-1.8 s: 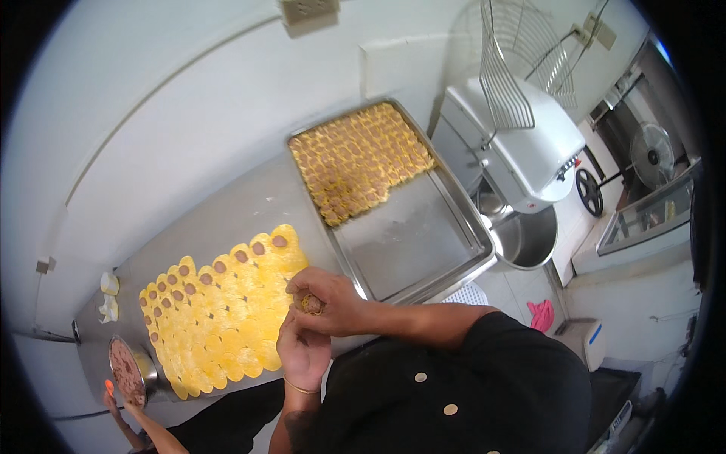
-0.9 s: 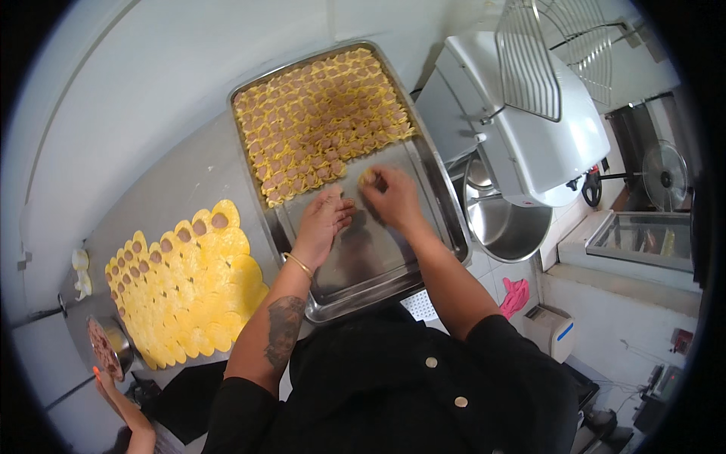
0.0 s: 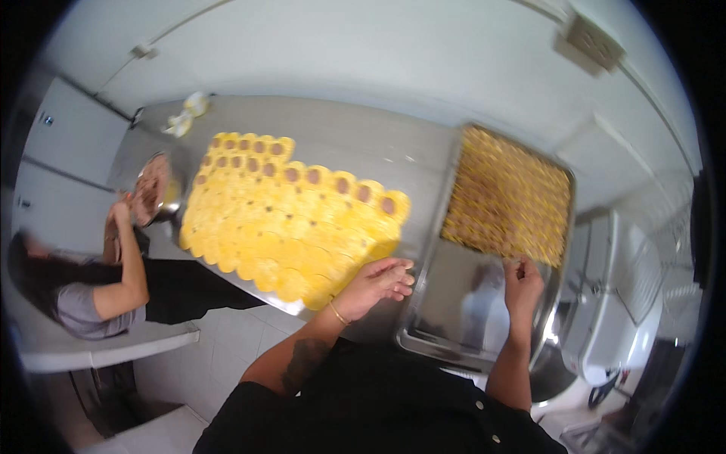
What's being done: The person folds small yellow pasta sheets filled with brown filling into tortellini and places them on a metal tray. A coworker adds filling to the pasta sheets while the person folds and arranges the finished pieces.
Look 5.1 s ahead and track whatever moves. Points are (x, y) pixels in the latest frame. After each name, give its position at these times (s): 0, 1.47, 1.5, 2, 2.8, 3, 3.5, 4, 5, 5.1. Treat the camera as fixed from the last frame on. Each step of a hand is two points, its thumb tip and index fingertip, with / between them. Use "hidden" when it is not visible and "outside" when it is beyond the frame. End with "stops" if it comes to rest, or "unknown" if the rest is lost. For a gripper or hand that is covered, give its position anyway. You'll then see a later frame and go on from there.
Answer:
yellow filled pasta piece: (277, 149) (354, 145) (352, 146) (326, 148) (309, 271) (283, 302) (216, 337) (209, 341) (322, 336) (342, 336)
left hand: (398, 269)/(409, 267) (349, 148)/(356, 147) (351, 148)/(359, 147) (301, 140)/(314, 130) (279, 281)/(284, 263) (261, 310)/(266, 289) (197, 341)/(192, 334) (198, 348)/(187, 342) (300, 343)/(312, 330) (327, 339)/(344, 321)
right hand: (509, 263)/(518, 256) (355, 153)/(360, 139) (354, 153)/(360, 138) (330, 164)/(334, 149) (314, 281)/(310, 265) (290, 317)/(287, 300) (221, 354)/(219, 346) (210, 361)/(213, 360) (289, 354)/(304, 330) (318, 356)/(333, 331)

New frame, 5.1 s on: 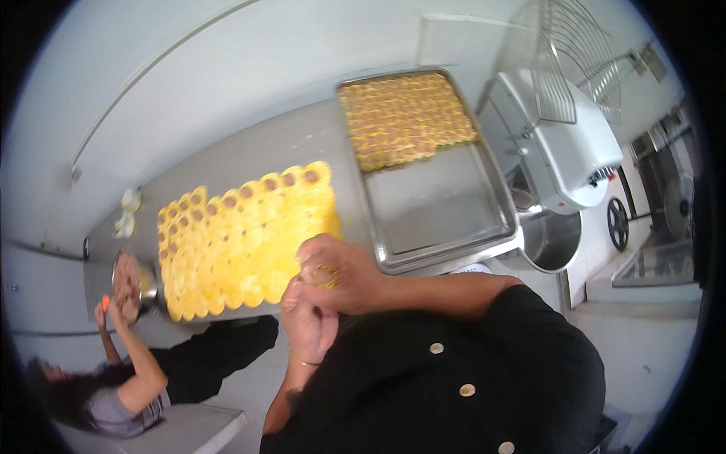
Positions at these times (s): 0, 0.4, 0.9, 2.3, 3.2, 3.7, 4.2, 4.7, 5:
yellow filled pasta piece: (323, 276) (405, 227) (453, 174) hidden hidden hidden hidden hidden hidden
yellow filled pasta piece: (196, 199) (196, 199) (196, 199) (196, 199) (235, 151) (222, 162) (225, 184) (259, 214) (256, 248)
left hand: (310, 280)/(315, 258) (374, 212)/(394, 204) (426, 156)/(436, 164) (238, 231)/(246, 221) (213, 175)/(219, 173) (238, 161)/(241, 155) (217, 189)/(223, 180) (249, 231)/(244, 214) (248, 260)/(242, 245)
right hand: (305, 288)/(302, 258) (391, 235)/(390, 205) (451, 182)/(453, 171) (273, 159)/(264, 159) (257, 160)/(254, 151) (242, 172)/(241, 165) (244, 193)/(241, 183) (286, 218)/(277, 204) (279, 239)/(273, 232)

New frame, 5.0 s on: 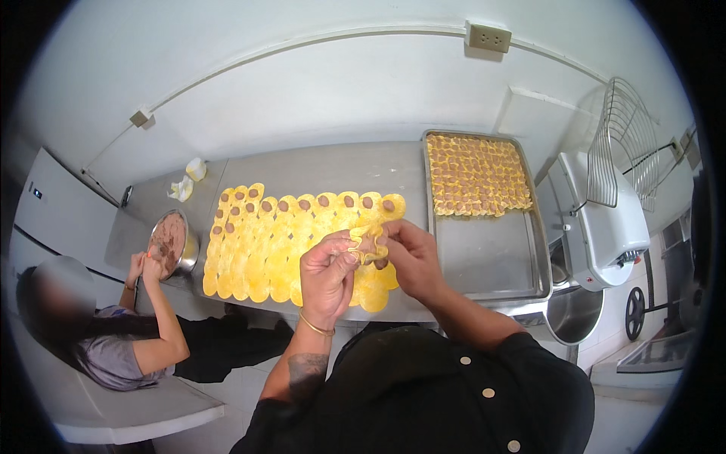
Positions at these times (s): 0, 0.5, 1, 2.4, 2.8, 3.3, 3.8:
yellow filled pasta piece: (368, 244) (212, 305) (193, 302) (437, 239) (511, 230) (523, 200) hidden
left hand: (349, 254)/(347, 240) (283, 285)/(276, 279) (274, 287)/(268, 280) (376, 250)/(401, 243) (463, 231)/(474, 244) (493, 229)/(495, 231) (471, 238)/(475, 240)
right hand: (375, 245)/(372, 238) (303, 276)/(306, 266) (274, 298)/(281, 253) (398, 258)/(403, 234) (482, 259)/(489, 242) (505, 222)/(509, 218) (505, 232)/(512, 233)

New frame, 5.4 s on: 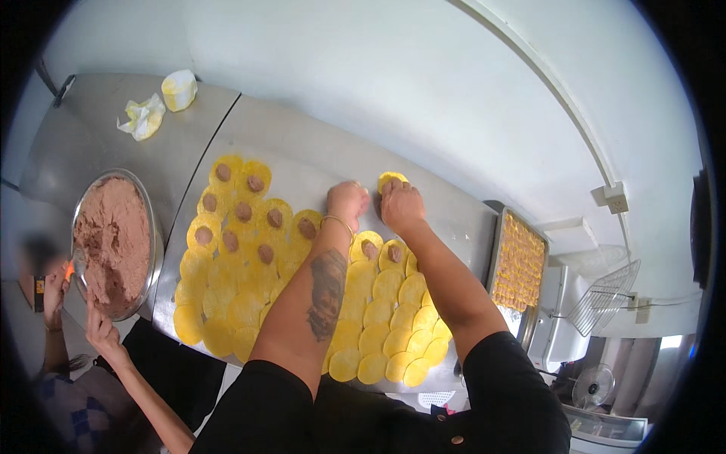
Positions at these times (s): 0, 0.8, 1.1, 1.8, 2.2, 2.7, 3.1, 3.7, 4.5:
yellow filled pasta piece: (391, 184) (428, 291) (467, 354) outside outside outside outside outside (495, 374)
left hand: (361, 180)/(364, 181) (409, 283)/(404, 259) (449, 349)/(447, 332) outside outside outside outside outside/(401, 440) (481, 362)/(485, 353)
right hand: (388, 197)/(390, 186) (422, 286)/(418, 265) (457, 345)/(460, 327) outside/(417, 453) outside outside outside outside/(412, 436) (488, 377)/(499, 363)

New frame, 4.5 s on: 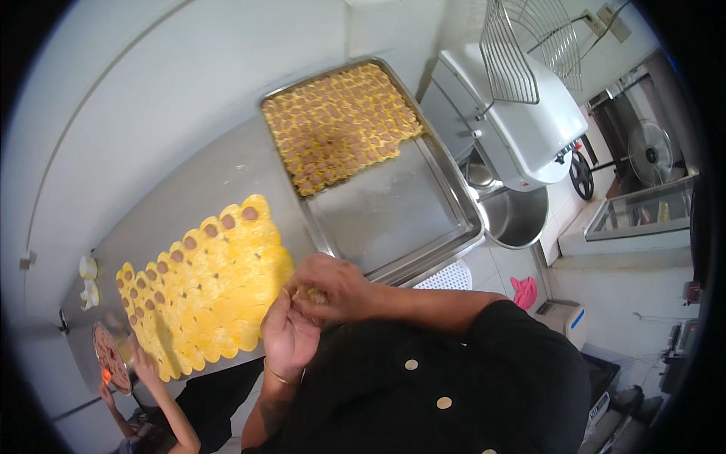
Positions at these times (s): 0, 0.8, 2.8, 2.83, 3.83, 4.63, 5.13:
yellow filled pasta piece: (312, 295) (403, 153) hidden hidden hidden hidden hidden
yellow filled pasta piece: (128, 275) (128, 275) (157, 212) (156, 210) (152, 283) (163, 400) (151, 426)
left hand: (279, 290)/(302, 270) (393, 179)/(397, 177) (143, 240)/(147, 236) (148, 230)/(153, 226) (160, 280)/(160, 268) (175, 377)/(169, 371) (166, 390)/(159, 389)
right hand: (301, 304)/(295, 279) (404, 156)/(408, 148) (181, 209)/(183, 204) (182, 208)/(184, 202) (168, 254)/(165, 250) (184, 352)/(181, 345) (184, 398)/(182, 392)

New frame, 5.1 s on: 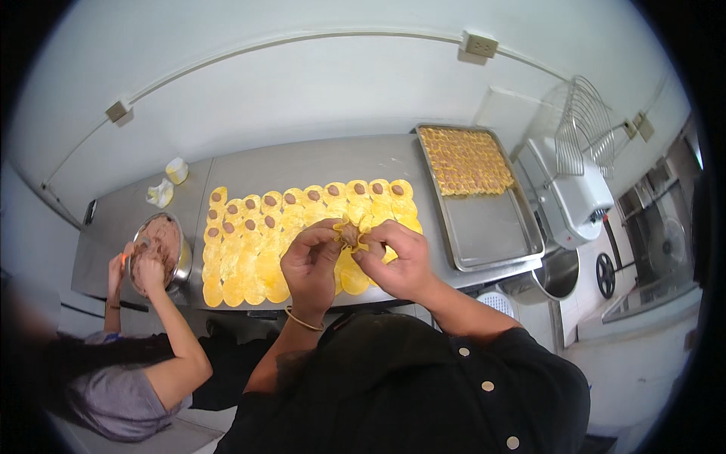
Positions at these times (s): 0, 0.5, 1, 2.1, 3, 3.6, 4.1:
yellow filled pasta piece: (349, 235) (365, 236) (430, 236) (500, 196) hidden hidden hidden
yellow filled pasta piece: (217, 196) (217, 196) (217, 196) (217, 196) (217, 196) (217, 197) (314, 151)
left hand: (336, 242)/(334, 234) (359, 238)/(367, 218) (417, 235)/(427, 226) (496, 205)/(497, 207) (418, 203)/(419, 202) (249, 227)/(256, 220) (267, 163)/(272, 164)
right hand: (358, 253)/(367, 243) (340, 235)/(360, 202) (415, 239)/(416, 212) (501, 199)/(503, 199) (447, 155)/(445, 151) (241, 192)/(230, 195) (340, 158)/(334, 153)

